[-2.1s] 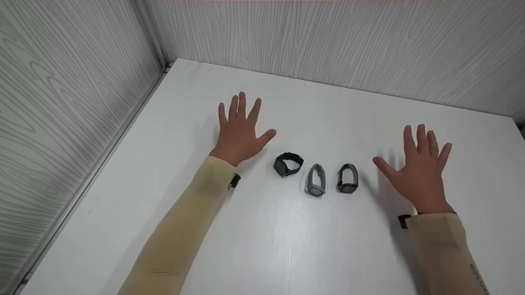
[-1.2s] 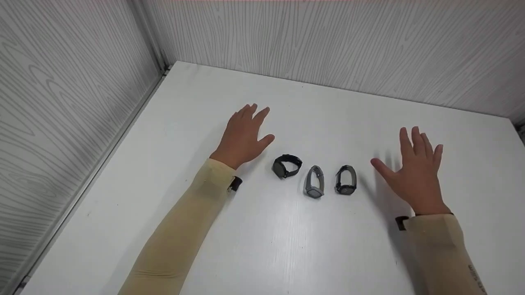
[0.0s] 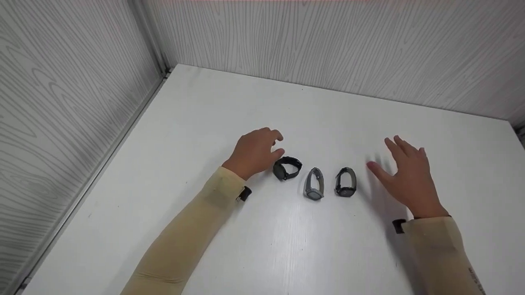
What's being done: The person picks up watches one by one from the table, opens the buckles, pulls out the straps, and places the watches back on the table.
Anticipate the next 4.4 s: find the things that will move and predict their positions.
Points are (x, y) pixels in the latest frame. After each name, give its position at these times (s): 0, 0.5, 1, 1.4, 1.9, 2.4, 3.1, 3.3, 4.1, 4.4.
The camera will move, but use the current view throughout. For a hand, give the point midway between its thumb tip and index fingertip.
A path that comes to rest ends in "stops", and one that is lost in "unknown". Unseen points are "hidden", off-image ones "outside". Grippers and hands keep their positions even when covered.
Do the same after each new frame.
black wristwatch: (286, 169) (286, 169) (287, 170) (289, 169) (297, 158) (301, 152) (301, 154) (307, 153) (331, 160) (334, 160)
left hand: (278, 141) (279, 153) (278, 157) (279, 156) (287, 146) (289, 139) (297, 135) (300, 137) (323, 150) (329, 147)

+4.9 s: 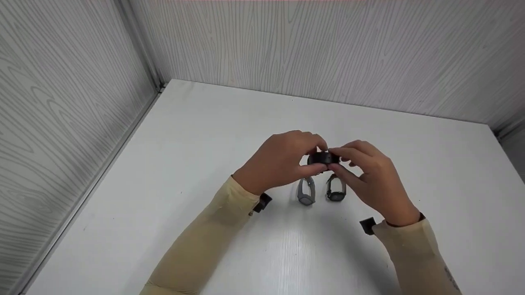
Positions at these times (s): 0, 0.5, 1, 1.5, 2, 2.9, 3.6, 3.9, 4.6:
black wristwatch: (323, 160) (318, 166) (320, 171) stops

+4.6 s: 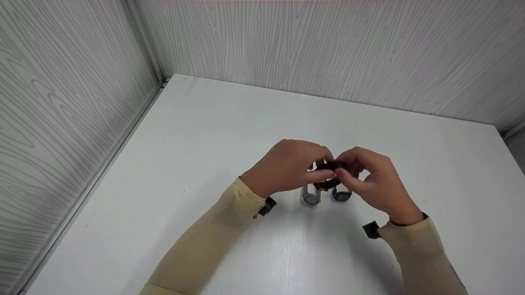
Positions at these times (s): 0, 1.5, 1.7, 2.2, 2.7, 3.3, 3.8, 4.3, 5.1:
right hand: (331, 165) (335, 164) (333, 165) (335, 167) (338, 165) (343, 156) (344, 155) (349, 151) (344, 155)

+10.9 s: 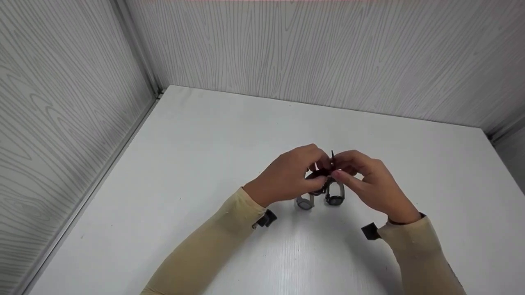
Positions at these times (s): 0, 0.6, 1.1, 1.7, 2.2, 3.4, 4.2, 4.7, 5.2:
left hand: (322, 170) (318, 174) (313, 177) (314, 177) (314, 179) (322, 179) (326, 179) (327, 176) (324, 172)

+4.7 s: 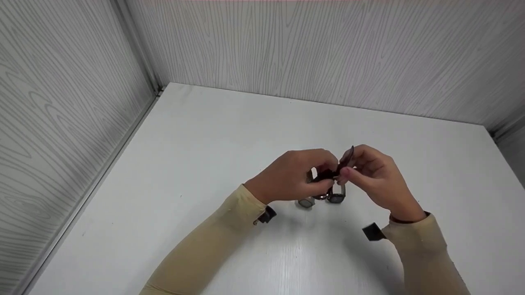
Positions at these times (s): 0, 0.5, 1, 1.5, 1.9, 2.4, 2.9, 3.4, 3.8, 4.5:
left hand: (328, 173) (325, 169) (329, 170) (328, 165) (329, 160) (329, 156) (330, 159) stops
right hand: (339, 165) (337, 159) (332, 158) (326, 160) (327, 159) (328, 158) (330, 158) (331, 161) stops

